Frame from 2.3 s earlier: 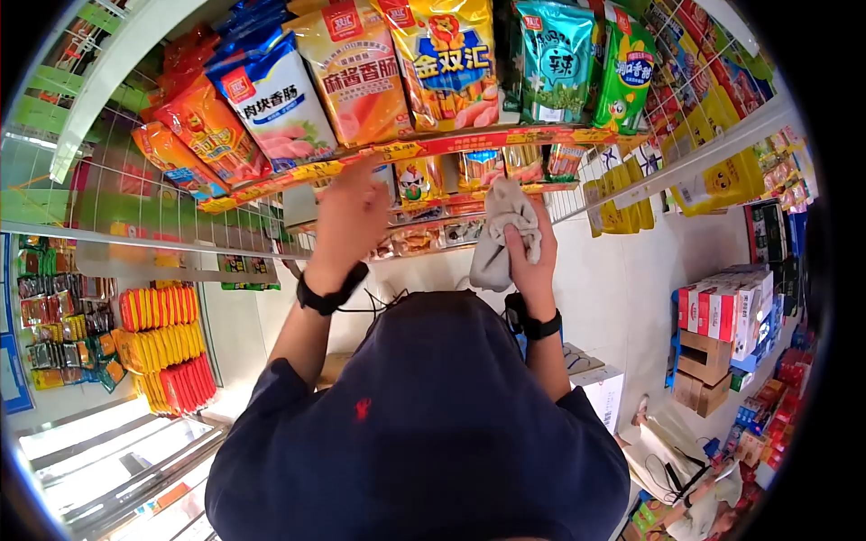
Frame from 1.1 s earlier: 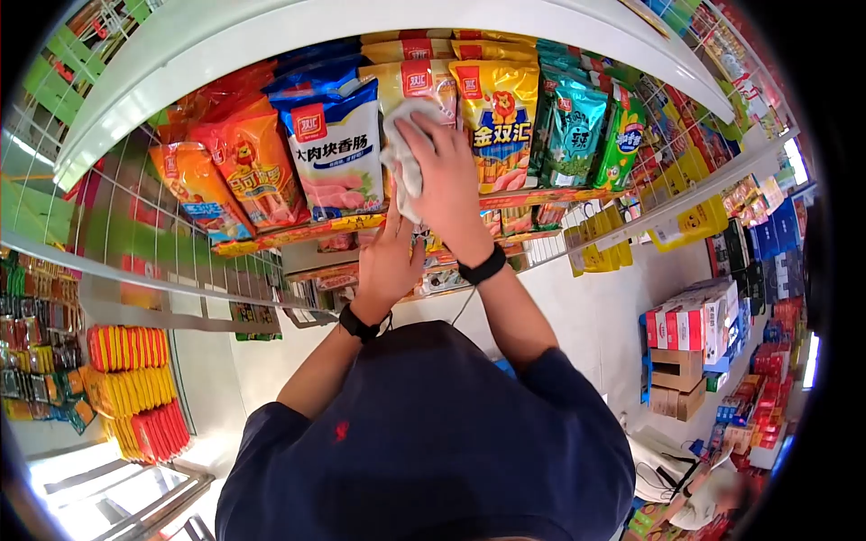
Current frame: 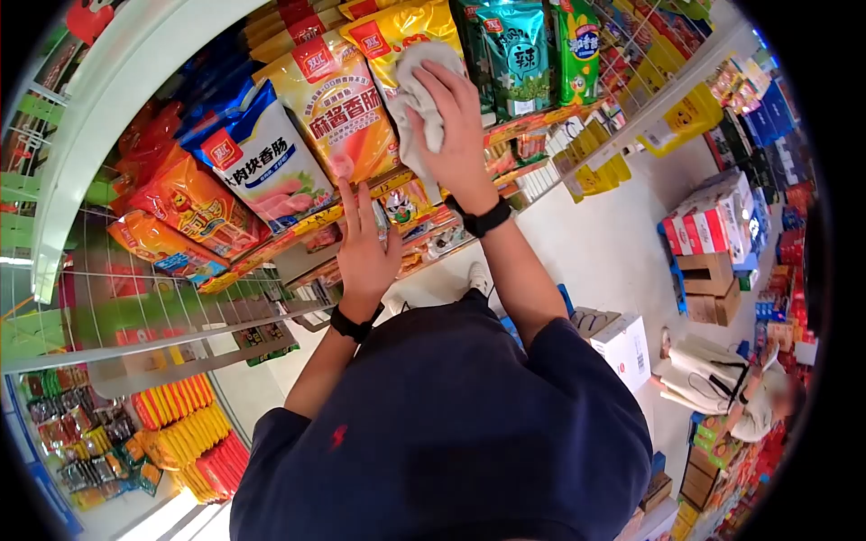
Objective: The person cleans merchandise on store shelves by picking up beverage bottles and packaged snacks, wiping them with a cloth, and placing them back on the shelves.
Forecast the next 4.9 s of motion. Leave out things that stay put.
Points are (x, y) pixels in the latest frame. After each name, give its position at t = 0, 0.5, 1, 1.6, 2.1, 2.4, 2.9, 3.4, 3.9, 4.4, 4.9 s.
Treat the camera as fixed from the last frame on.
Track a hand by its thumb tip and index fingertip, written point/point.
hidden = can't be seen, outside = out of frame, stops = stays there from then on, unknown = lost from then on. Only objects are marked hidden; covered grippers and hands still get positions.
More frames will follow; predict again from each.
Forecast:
light gray cloth: (421, 101) (447, 100) (477, 122) (579, 190) (594, 177) (596, 175) (601, 172) (608, 184) (600, 157) (581, 189) (593, 196)
teal snack bag: (516, 57) (516, 57) (516, 57) (516, 57) (516, 57) (533, 62) (539, 89) (550, 115) (571, 123) (560, 139) (550, 150)
left hand: (389, 228)/(361, 184) (403, 210)/(365, 178) (412, 199)/(364, 176) (521, 127)/(506, 99) (524, 91)/(483, 59) (535, 83)/(518, 75) (519, 87)/(519, 86) (545, 113)/(537, 108) (577, 152)/(549, 113) (561, 164)/(534, 118) (543, 162)/(513, 129)
right hand: (414, 109)/(423, 69) (442, 131)/(440, 95) (478, 154)/(473, 123) (572, 197)/(565, 161) (588, 180)/(592, 146) (590, 178)/(593, 144) (605, 170)/(599, 141) (606, 169)/(590, 140) (593, 157)/(594, 122) (571, 178)/(571, 133) (590, 186)/(577, 152)

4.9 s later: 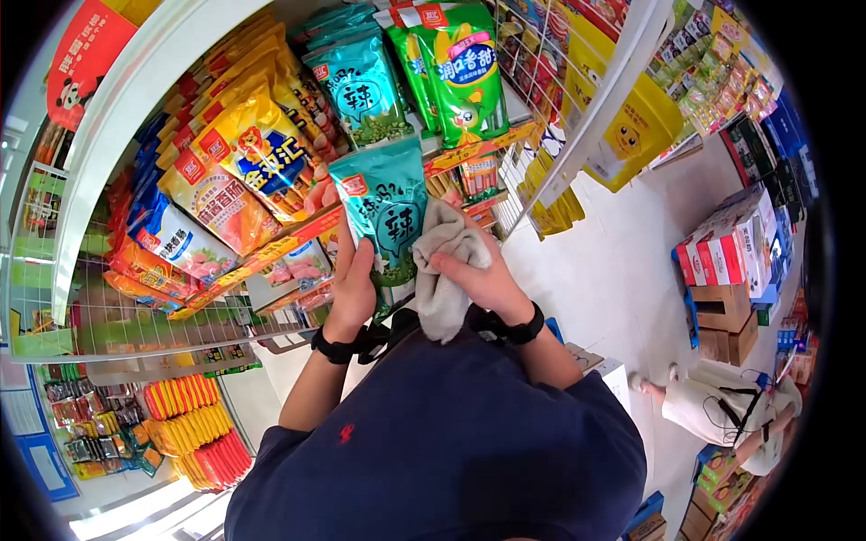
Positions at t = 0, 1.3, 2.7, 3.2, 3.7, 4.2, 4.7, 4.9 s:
light gray cloth: (447, 268) hidden (420, 221) (357, 203) (274, 226) (237, 231) (201, 265) (208, 271)
teal snack bag: (388, 219) (358, 109) stops
left hand: (365, 238)/(352, 199) (383, 127)/(313, 115) (424, 258)/(413, 194) (371, 242)/(361, 214) (292, 259)/(285, 237) (259, 261)/(245, 236) (220, 289)/(215, 275) (228, 298)/(221, 283)

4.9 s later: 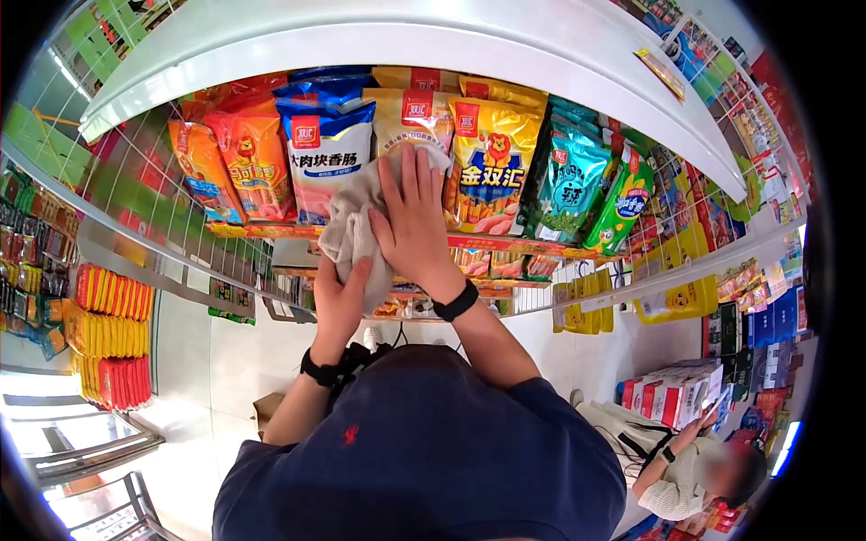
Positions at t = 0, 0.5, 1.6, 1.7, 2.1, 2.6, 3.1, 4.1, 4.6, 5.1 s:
light gray cloth: (360, 219) (363, 221) (565, 198) (563, 213) (643, 219) (622, 226) (614, 240) (472, 279) (530, 324) (530, 318)
left hand: (364, 260)/(351, 236) (367, 263)/(349, 226) (500, 262)/(506, 234) (499, 258)/(503, 229) (520, 252)/(523, 212) (512, 251)/(517, 210) (506, 257)/(519, 217) (438, 279)/(431, 232) (473, 311)/(492, 268) (499, 307)/(509, 261)
right hand: (373, 213)/(385, 161) (382, 198)/(392, 151) (554, 227)/(583, 190) (551, 239)/(581, 204) (627, 232)/(662, 211) (606, 231)/(639, 216) (603, 248)/(626, 227) (497, 292)/(496, 266) (551, 334)/(548, 330) (546, 330)/(550, 312)

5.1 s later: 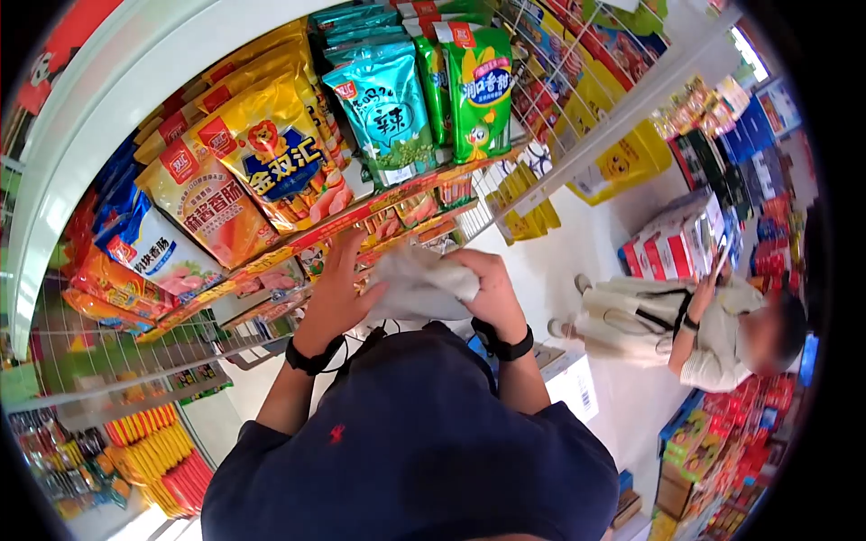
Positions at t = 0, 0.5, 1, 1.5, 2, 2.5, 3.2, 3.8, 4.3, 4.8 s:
light gray cloth: (419, 281) (457, 274) (388, 336) (377, 326) (380, 338) (472, 265) (470, 309) (462, 294) (383, 285) (332, 315)
yellow sausage bag with blue label: (374, 223) (374, 223) (374, 223) (374, 223) (374, 223) (374, 223) (372, 213) (364, 225) (349, 307) (315, 359)
left hand: (383, 284)/(365, 233) (447, 298)/(439, 294) (381, 322)/(383, 322) (370, 313)/(367, 301) (377, 342)/(370, 327) (381, 309)/(379, 305) (370, 215)/(345, 214) (355, 223)/(343, 218) (362, 327)/(342, 307) (307, 377)/(303, 351)
right hand: (446, 285)/(441, 263) (472, 257)/(460, 241) (403, 343)/(362, 306) (384, 330)/(383, 312) (384, 348)/(380, 338) (470, 271)/(471, 255) (491, 318)/(481, 306) (485, 302)/(472, 289) (379, 306)/(368, 293) (340, 342)/(330, 328)

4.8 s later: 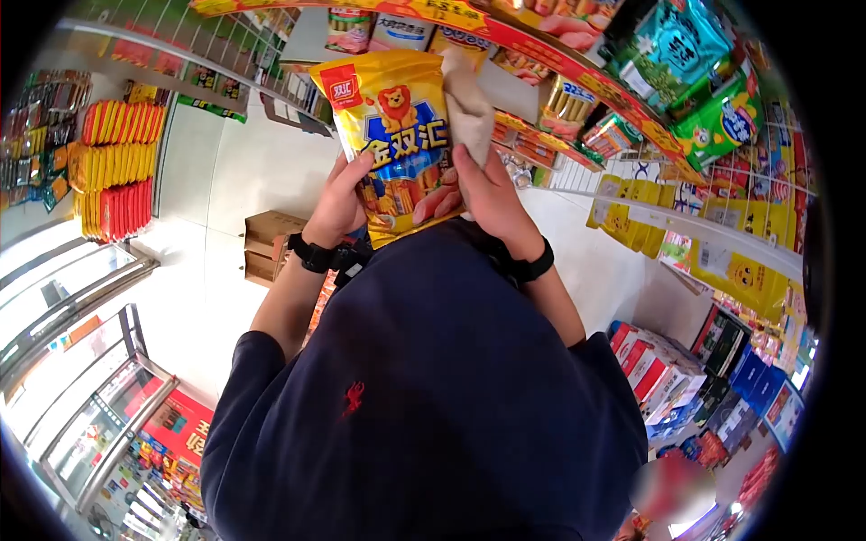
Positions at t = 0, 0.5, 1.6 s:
light gray cloth: (468, 115) (324, 88) (440, 184)
yellow sausage bag with blue label: (398, 142) (306, 153) (363, 126)
left hand: (367, 154)/(382, 126) (278, 134)/(329, 111) (341, 106)/(366, 96)
right hand: (457, 146)/(442, 127) (331, 151)/(327, 82) (425, 185)/(418, 174)

